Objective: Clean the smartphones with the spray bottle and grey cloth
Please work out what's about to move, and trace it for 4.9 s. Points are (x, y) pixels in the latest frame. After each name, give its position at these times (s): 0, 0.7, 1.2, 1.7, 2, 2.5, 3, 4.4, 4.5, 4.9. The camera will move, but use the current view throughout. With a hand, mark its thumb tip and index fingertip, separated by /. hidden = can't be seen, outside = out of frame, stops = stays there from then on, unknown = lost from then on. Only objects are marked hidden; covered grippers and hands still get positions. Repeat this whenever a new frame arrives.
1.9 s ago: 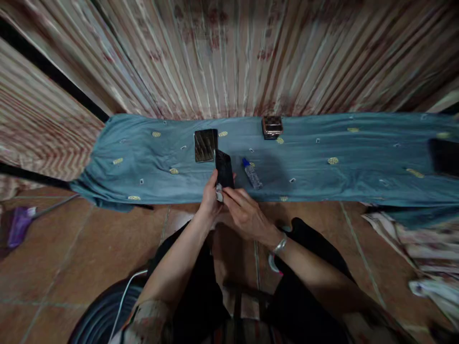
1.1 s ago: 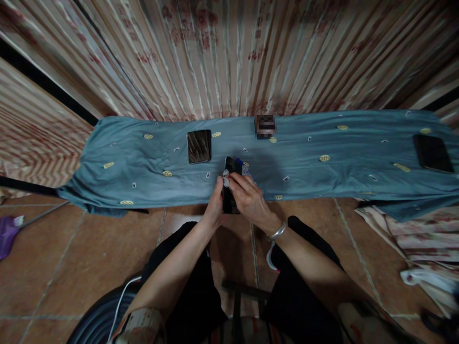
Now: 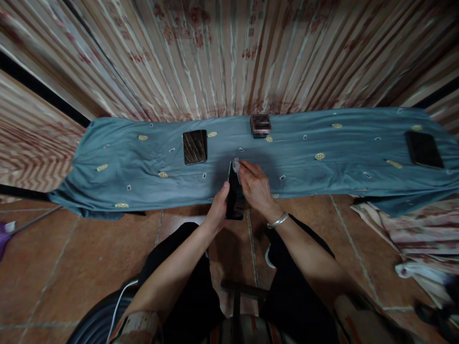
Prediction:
blue-purple gradient smartphone: (235, 193) (229, 186) (224, 183) (215, 179) (210, 177) (216, 177) (225, 184) (235, 191) stops
small grey cloth: (236, 165) (239, 167) (231, 173) (223, 185) (219, 193) (216, 193) (223, 181) (255, 178) stops
left hand: (231, 179)/(241, 178) (222, 176)/(234, 180) (217, 173)/(227, 172) (205, 169)/(220, 169) (199, 167)/(216, 167) (203, 169)/(223, 172) (216, 174)/(229, 174) (222, 179)/(241, 181) (223, 179)/(240, 180) (220, 175)/(237, 177)
right hand: (240, 173)/(231, 163) (243, 174)/(235, 163) (238, 182)/(226, 172) (231, 196)/(220, 187) (228, 205)/(214, 195) (226, 204)/(211, 194) (231, 193)/(218, 183) (250, 165)/(248, 168) (247, 167)/(246, 169) (247, 168)/(249, 168)

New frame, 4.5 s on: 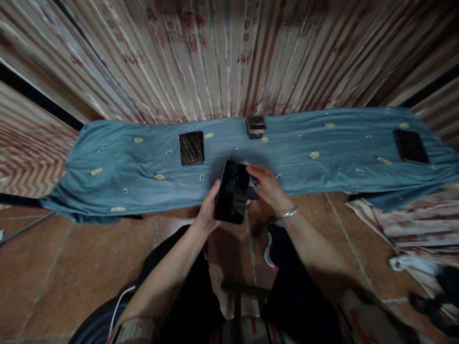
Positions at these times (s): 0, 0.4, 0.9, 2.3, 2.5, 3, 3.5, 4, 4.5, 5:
blue-purple gradient smartphone: (232, 192) (232, 190) (235, 187) (231, 186) (226, 184) (230, 184) (225, 183) (215, 180) (211, 181) (209, 182)
small grey cloth: (253, 179) (254, 180) (256, 177) (231, 169) (227, 172) (234, 159) (233, 160) (222, 162) (216, 158) (203, 171)
left hand: (220, 180)/(237, 180) (217, 176)/(234, 177) (241, 194)/(229, 176) (234, 189)/(236, 179) (228, 184)/(231, 183) (233, 186)/(237, 187) (223, 181)/(230, 182) (212, 179)/(215, 182) (205, 176)/(213, 178) (202, 175)/(208, 173)
right hand: (244, 167)/(243, 169) (244, 168)/(245, 169) (248, 164)/(250, 168) (239, 183)/(227, 165) (235, 189)/(222, 171) (234, 177)/(231, 154) (234, 169)/(228, 155) (222, 173)/(217, 159) (220, 175)/(212, 156) (212, 190)/(199, 170)

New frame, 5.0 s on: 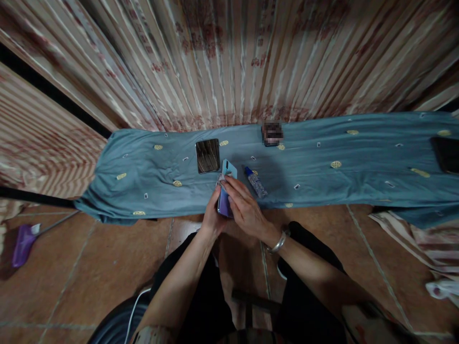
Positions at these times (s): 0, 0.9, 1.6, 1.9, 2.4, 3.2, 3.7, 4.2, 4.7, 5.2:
blue-purple gradient smartphone: (227, 190) (217, 185) (217, 185) (222, 184) (232, 187) (239, 190) (244, 193) (247, 197) stops
small grey cloth: (222, 181) (216, 199) (229, 203) (235, 198) (241, 189) (250, 179) (255, 172) (252, 172) (248, 176) (249, 179)
left hand: (220, 184)/(226, 182) (205, 181)/(226, 186) (204, 180)/(224, 179) (209, 180)/(228, 179) (222, 185)/(232, 186) (229, 188)/(242, 185) (234, 188)/(255, 193) (239, 192)/(258, 195) (235, 192)/(252, 190) (239, 192)/(252, 189)
right hand: (231, 199)/(219, 180) (227, 220)/(211, 209) (242, 210)/(227, 210) (244, 204)/(233, 201) (249, 196)/(238, 192) (257, 184)/(247, 182) (261, 180)/(251, 175) (260, 182)/(247, 172) (256, 186)/(242, 182) (258, 187)/(244, 179)

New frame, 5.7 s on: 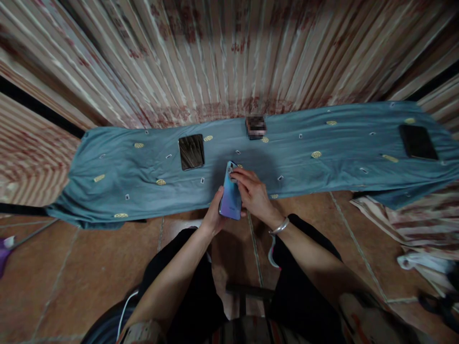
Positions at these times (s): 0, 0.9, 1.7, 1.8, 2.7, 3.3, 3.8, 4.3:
blue-purple gradient smartphone: (231, 191) (232, 194) (234, 192) (234, 192) (238, 195) (230, 189) (222, 181) (220, 179)
small grey cloth: (232, 176) (232, 167) (239, 164) (239, 165) (242, 168) (227, 173) (217, 190) (214, 196)
left hand: (223, 188)/(236, 184) (227, 186)/(239, 186) (228, 186)/(243, 188) (229, 186)/(244, 190) (232, 189)/(248, 191) (221, 183)/(231, 184) (213, 179)/(228, 185) (208, 178)/(223, 185)
right hand: (240, 182)/(227, 176) (241, 183)/(228, 169) (246, 176)/(236, 165) (246, 176)/(236, 165) (250, 172)/(239, 168) (236, 190)/(222, 177) (226, 210)/(210, 197) (229, 211)/(210, 199)

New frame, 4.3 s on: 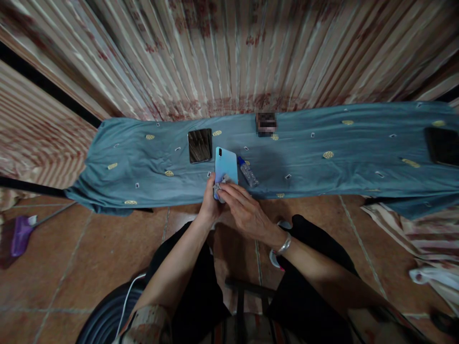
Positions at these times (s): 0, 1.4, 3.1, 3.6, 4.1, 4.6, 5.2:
blue-purple gradient smartphone: (226, 173) (237, 185) hidden (217, 165) (209, 168) (222, 171) (235, 189)
small grey cloth: (219, 188) hidden (221, 189) (223, 189) (221, 196) (215, 187) (228, 158)
left hand: (214, 171)/(229, 179) (228, 179)/(237, 182) unknown
right hand: (233, 204)/(215, 191) (249, 174)/(238, 159) (230, 195)/(215, 187) (231, 196)/(217, 187) (226, 196)/(212, 189) (222, 190)/(205, 179) (236, 170)/(224, 158)

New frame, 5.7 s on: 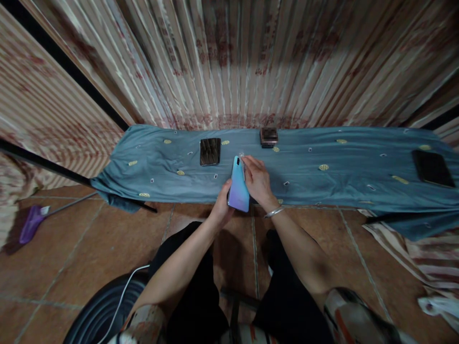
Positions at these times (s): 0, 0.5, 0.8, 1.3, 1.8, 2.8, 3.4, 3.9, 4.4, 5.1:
blue-purple gradient smartphone: (239, 184) (230, 178) (226, 175) (226, 172) (236, 181) (239, 187) (240, 186) (251, 180) (245, 169) (224, 162)
small grey cloth: (242, 157) (237, 164) (229, 175) (219, 188) (227, 173) (239, 162) (239, 159) (251, 154) (253, 164) (231, 175)
left hand: (232, 178)/(237, 184) (221, 172)/(229, 176) (216, 171)/(226, 173) (215, 171)/(221, 178) (227, 178)/(235, 175) (233, 179)/(241, 183) (236, 179)/(244, 181) (246, 174)/(253, 181) (239, 164)/(246, 169) (214, 160)/(221, 165)
right hand: (246, 167)/(238, 158) (241, 173)/(232, 165) (234, 182)/(224, 172) (225, 193)/(213, 183) (233, 179)/(224, 169) (243, 171)/(236, 162) (244, 172)/(236, 160) (258, 164)/(251, 154) (256, 166)/(251, 157) (238, 183)/(229, 169)

